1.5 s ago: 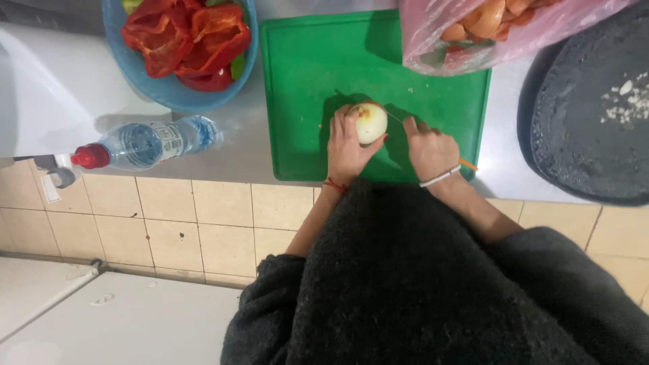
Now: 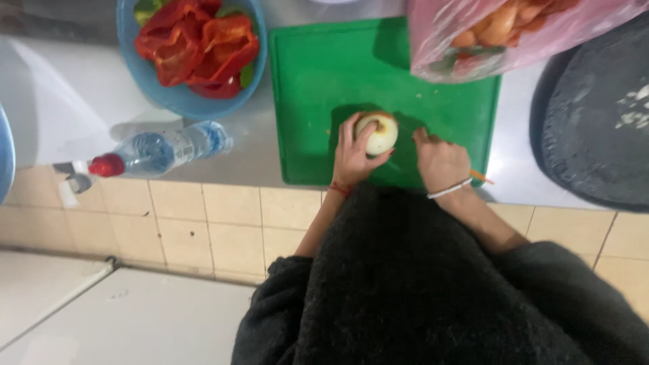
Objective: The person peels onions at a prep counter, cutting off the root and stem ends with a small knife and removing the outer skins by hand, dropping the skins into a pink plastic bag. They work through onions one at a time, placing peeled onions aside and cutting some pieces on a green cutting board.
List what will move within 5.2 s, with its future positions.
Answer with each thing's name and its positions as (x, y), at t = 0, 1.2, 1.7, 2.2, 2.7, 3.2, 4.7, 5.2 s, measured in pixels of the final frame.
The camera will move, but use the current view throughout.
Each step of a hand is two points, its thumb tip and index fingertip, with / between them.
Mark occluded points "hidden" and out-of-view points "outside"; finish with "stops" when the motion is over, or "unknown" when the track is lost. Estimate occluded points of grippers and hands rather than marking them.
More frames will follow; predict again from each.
small orange-handled knife: (442, 151) (441, 119) (440, 152) (409, 120) (402, 108) (426, 121) (417, 125) (447, 139)
small piece of onion skin: hidden hidden hidden hidden hidden (394, 118) (398, 117) (419, 123)
left hand: (388, 151)/(373, 123) (389, 147)/(373, 118) (385, 151)/(376, 121) (386, 149)/(372, 119) (389, 149)/(375, 118) (386, 165)/(387, 148) (379, 150)/(360, 116) (379, 146)/(361, 110)
right hand: (414, 141)/(417, 141) (407, 117)/(420, 132) (418, 138)/(425, 143) (390, 116)/(396, 109) (392, 109)/(391, 106) (411, 120)/(411, 115) (402, 124)/(399, 117) (433, 127)/(420, 123)

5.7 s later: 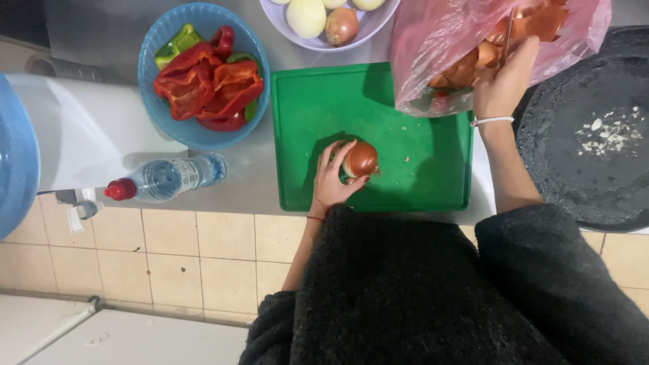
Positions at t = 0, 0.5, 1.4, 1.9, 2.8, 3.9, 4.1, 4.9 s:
onion: (360, 159) (355, 160) (347, 175) (348, 178) (346, 171) stops
small orange-handled knife: (503, 63) (453, 146) (402, 151) (399, 147) stops
left hand: (366, 178)/(354, 142) (356, 179)/(347, 143) (354, 186)/(333, 165) (352, 196)/(337, 177) (352, 189)/(332, 169) (354, 174)/(331, 164) (356, 174)/(332, 165) (350, 171)/(330, 169)
right hand: (498, 73)/(510, 48) (447, 138)/(437, 135) (376, 175)/(372, 135) (354, 193)/(340, 159) (351, 192)/(345, 151) (347, 186)/(350, 145) stops

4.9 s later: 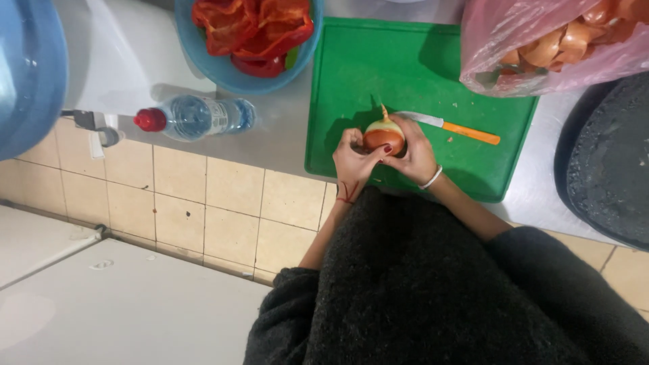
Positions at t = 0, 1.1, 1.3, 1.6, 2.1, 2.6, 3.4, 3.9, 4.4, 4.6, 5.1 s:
small orange-handled knife: (447, 126) (447, 126) (447, 126) (447, 126) (447, 125) (441, 134) (410, 141) (415, 140) (414, 142) (414, 143) (413, 150)
left hand: (388, 145)/(365, 140) (365, 133)/(361, 131) (365, 137)/(360, 134) (380, 136)/(377, 124) (389, 147)/(372, 113) (390, 151)/(370, 118) (394, 163)/(370, 123) (399, 158)/(373, 118) (397, 160)/(372, 119) (399, 161)/(373, 119) (392, 161)/(379, 120)
right hand: (379, 159)/(392, 116) (374, 161)/(388, 115) (375, 162)/(387, 117) (377, 160)/(392, 115) (446, 133)/(447, 128) (441, 136)/(442, 127) (387, 147)/(403, 148) (395, 149)/(407, 143) (392, 144)/(405, 145) (392, 144)/(406, 149) (393, 159)/(406, 151)

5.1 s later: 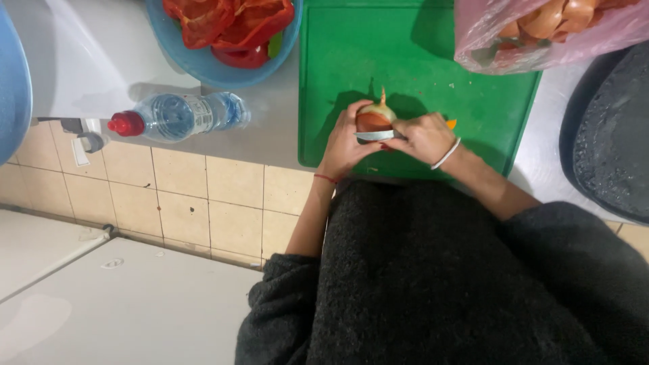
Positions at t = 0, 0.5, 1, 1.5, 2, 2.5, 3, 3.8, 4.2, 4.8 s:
onion: (375, 122) (377, 124) (376, 120) (377, 125) (383, 126) (390, 130) (389, 132) (390, 129) (391, 120) (397, 126)
small orange-handled knife: (406, 132) (408, 115) (403, 118) (406, 119) (422, 104) (402, 104) (404, 104) (410, 97) (415, 91) (427, 117)
left hand: (385, 144)/(367, 101) (394, 146)/(366, 100) (395, 143)/(376, 104) (393, 146)/(369, 103) (393, 152)/(371, 105) (399, 147)/(389, 124) (396, 135)/(383, 126) (385, 116)/(378, 110) (374, 132)/(372, 131) (414, 144)/(383, 101)
right hand: (386, 142)/(399, 132) (377, 123)/(398, 120) (381, 128)/(392, 121) (379, 127)/(395, 124) (401, 111)/(407, 98) (392, 105)/(403, 117) (392, 101)/(402, 118) (391, 93)/(397, 107) (395, 88)/(401, 98) (426, 121)/(424, 112)

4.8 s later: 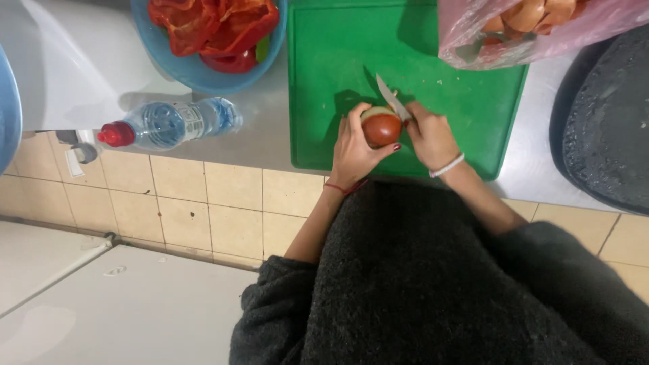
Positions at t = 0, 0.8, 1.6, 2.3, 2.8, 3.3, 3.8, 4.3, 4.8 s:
small orange-handled knife: (408, 118) (409, 131) (424, 155) (412, 150) (425, 173) (411, 107) (411, 106) (413, 112) (416, 133)
left hand: (399, 144)/(367, 103) (394, 156)/(375, 116) (396, 146)/(372, 108) (394, 134)/(366, 105) (392, 128)/(362, 105) (390, 141)/(370, 104) (392, 144)/(373, 106) (393, 144)/(372, 108) (401, 147)/(377, 106)
right hand: (410, 121)/(408, 113) (410, 135)/(412, 140) (417, 147)/(419, 152) (407, 143)/(409, 148) (423, 171)/(427, 175) (399, 105)/(398, 100) (385, 116)/(397, 107) (390, 118)/(403, 117) (385, 152)/(400, 129)

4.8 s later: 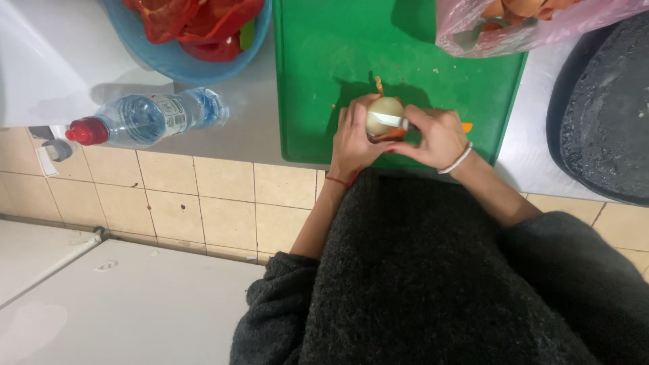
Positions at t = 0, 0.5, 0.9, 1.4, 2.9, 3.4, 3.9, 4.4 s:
onion: (386, 119) (385, 113) (382, 106) (374, 110) (370, 118) (378, 116) (378, 108) (374, 109)
small orange-handled knife: (420, 124) (402, 162) (551, 54) (520, 79) (407, 110) (417, 129) (420, 136) (420, 137)
large curved piece of onion skin: hidden (387, 147) (434, 102) (513, 26) stops
left hand: (403, 138)/(378, 95) (395, 130)/(383, 93) (395, 127)/(372, 83) (384, 130)/(366, 90) (383, 139)/(368, 94) (390, 135)/(370, 94) (399, 127)/(378, 93) (387, 131)/(389, 108)
right hand: (386, 145)/(403, 120) (388, 171)/(388, 162) (550, 38)/(555, 28) (511, 74)/(513, 48) (386, 107)/(398, 115) (390, 139)/(407, 134) (398, 143)/(414, 138) (396, 147)/(413, 143)

